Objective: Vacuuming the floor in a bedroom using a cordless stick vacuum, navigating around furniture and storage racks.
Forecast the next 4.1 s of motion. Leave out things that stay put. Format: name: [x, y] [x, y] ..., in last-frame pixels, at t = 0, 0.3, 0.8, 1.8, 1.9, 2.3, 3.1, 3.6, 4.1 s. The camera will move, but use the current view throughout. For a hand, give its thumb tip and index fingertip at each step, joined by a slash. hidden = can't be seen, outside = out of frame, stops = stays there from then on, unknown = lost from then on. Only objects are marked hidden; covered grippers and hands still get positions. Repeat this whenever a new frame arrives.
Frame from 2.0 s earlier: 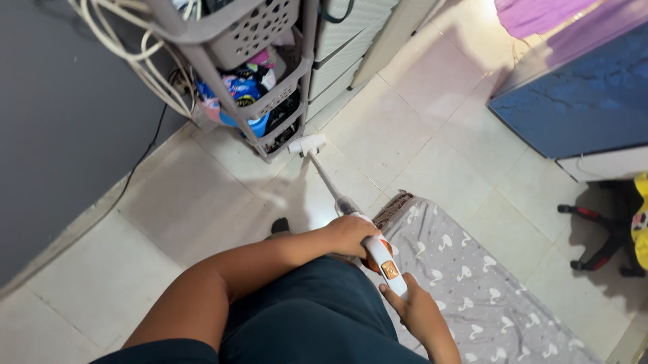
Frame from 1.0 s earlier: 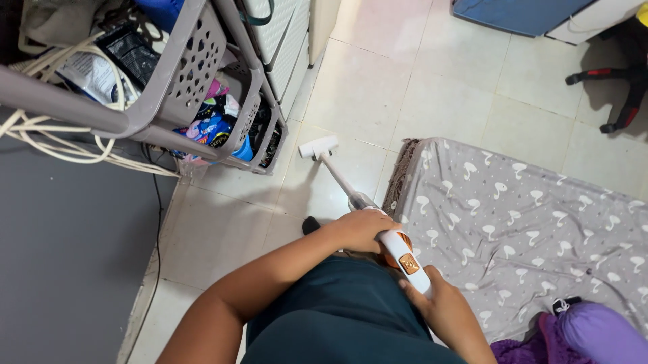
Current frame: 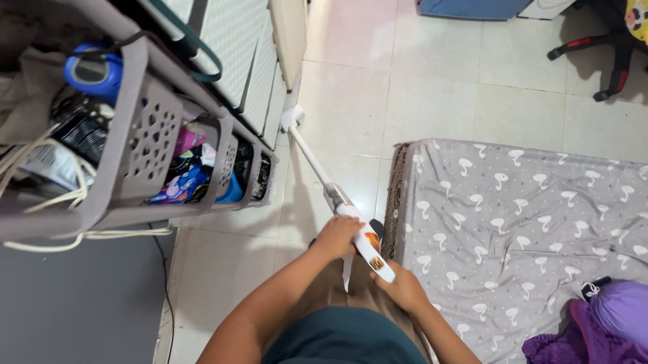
white cordless stick vacuum: [336, 197] [357, 206] [372, 213] [363, 208] [367, 212] [378, 227] [371, 206] [360, 203] [372, 208]
left hand: [355, 247]/[365, 224] [371, 272]/[374, 247] [358, 284]/[352, 265] [342, 316]/[332, 310] [342, 315]/[331, 309] [349, 317]/[337, 308] [342, 322]/[331, 315] [348, 317]/[336, 309] [343, 320]/[333, 313]
right hand: [373, 274]/[377, 270] [407, 285]/[410, 281] [428, 287]/[437, 294] [414, 276]/[422, 278] [419, 282]/[427, 283] [440, 301]/[452, 303] [425, 267]/[435, 266] [412, 262]/[418, 259] [432, 272]/[438, 268]

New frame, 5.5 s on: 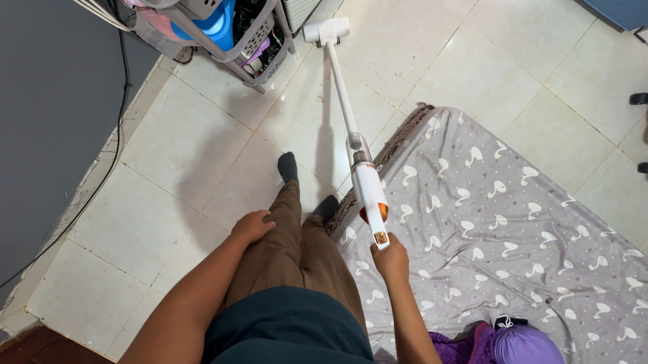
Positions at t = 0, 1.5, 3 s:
white cordless stick vacuum: [357, 150] [355, 120] [356, 170]
left hand: [274, 223]/[268, 213] [272, 221]/[267, 209] [287, 208]/[282, 196]
right hand: [373, 247]/[381, 243] [369, 209]/[375, 207] [365, 266]/[375, 258]

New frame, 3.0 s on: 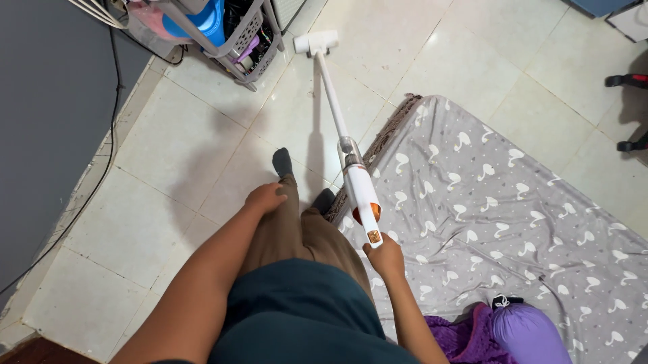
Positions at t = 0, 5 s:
left hand: [285, 196]/[280, 186] [285, 185]/[270, 168]

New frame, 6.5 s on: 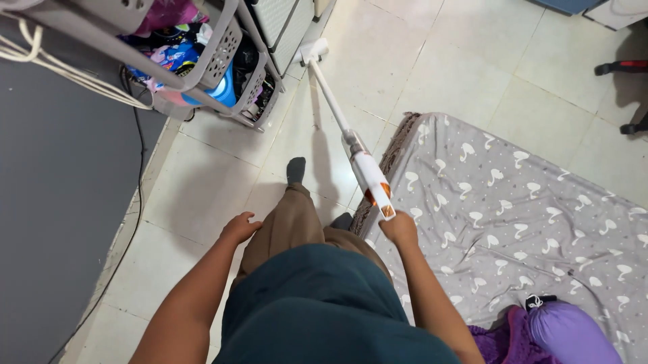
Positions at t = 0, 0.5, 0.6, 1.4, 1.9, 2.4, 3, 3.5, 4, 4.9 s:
white cordless stick vacuum: [354, 145] [353, 147] [358, 162] [371, 194] [351, 133] [350, 110] [363, 133] [391, 118] [366, 189] [368, 221]
left hand: [262, 224]/[252, 215] [265, 227]/[255, 218] [266, 231]/[256, 221] [362, 223]/[368, 198] [349, 189]/[366, 151] [335, 171]/[365, 142] [337, 173]/[375, 174] [373, 153]/[396, 155] [332, 231]/[366, 234] [335, 263]/[371, 267]
right hand: [380, 225]/[387, 222] [382, 222]/[388, 219] [386, 241]/[393, 236] [407, 295]/[407, 281] [366, 210]/[376, 214] [355, 185]/[357, 194] [349, 224]/[354, 228] [375, 186]/[377, 199] [332, 288]/[332, 295] [345, 326]/[346, 322]

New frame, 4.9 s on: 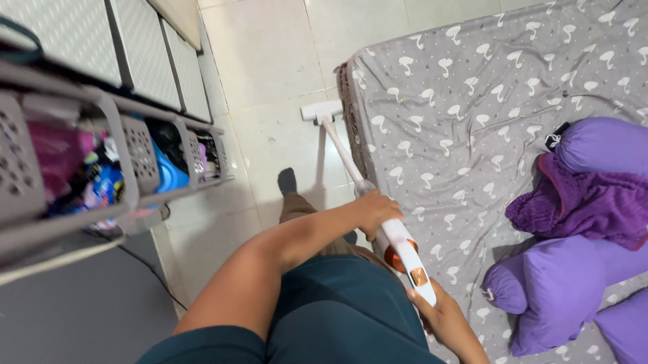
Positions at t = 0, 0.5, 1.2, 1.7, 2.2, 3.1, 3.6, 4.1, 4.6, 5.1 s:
white cordless stick vacuum: [368, 191] [411, 269] [363, 221] [404, 277] [408, 282] [353, 263] [274, 233] [276, 255] [256, 245] [284, 256]
left hand: [368, 243]/[399, 223] [432, 314]/[453, 294] [363, 246]/[391, 223] [431, 319]/[441, 309] [426, 321]/[447, 298] [377, 283]/[390, 263] [297, 253]/[314, 230] [304, 281]/[321, 250] [294, 282]/[289, 242] [328, 284]/[316, 244]
right hand: [410, 292]/[409, 286] outside/[494, 363] [412, 309]/[424, 313] outside outside [433, 358]/[429, 344] [315, 326]/[322, 311] [330, 349]/[339, 345] [300, 332]/[311, 322] [346, 332]/[358, 327]

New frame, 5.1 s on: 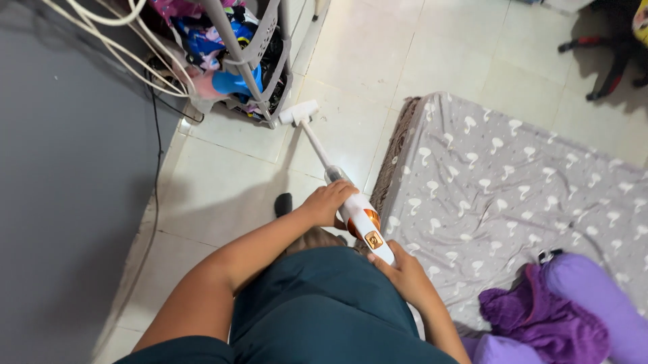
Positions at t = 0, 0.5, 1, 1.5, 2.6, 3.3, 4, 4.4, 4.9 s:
white cordless stick vacuum: [337, 177] [372, 237] [359, 249] [312, 234] [252, 216] [238, 200] [247, 217] [295, 253] [329, 291]
left hand: [347, 230]/[357, 191] [393, 283]/[399, 247] [366, 274]/[384, 253] [342, 266]/[346, 232] [269, 249]/[290, 227] [269, 247]/[272, 211] [276, 263]/[279, 227] [325, 290]/[332, 254] [349, 317]/[360, 294]
right hand: [371, 256]/[378, 261] [433, 323]/[433, 322] [433, 333]/[438, 330] [385, 298]/[398, 304] [296, 305]/[306, 289] [274, 284]/[287, 278] [286, 302]/[304, 294] [351, 337]/[360, 337] outside

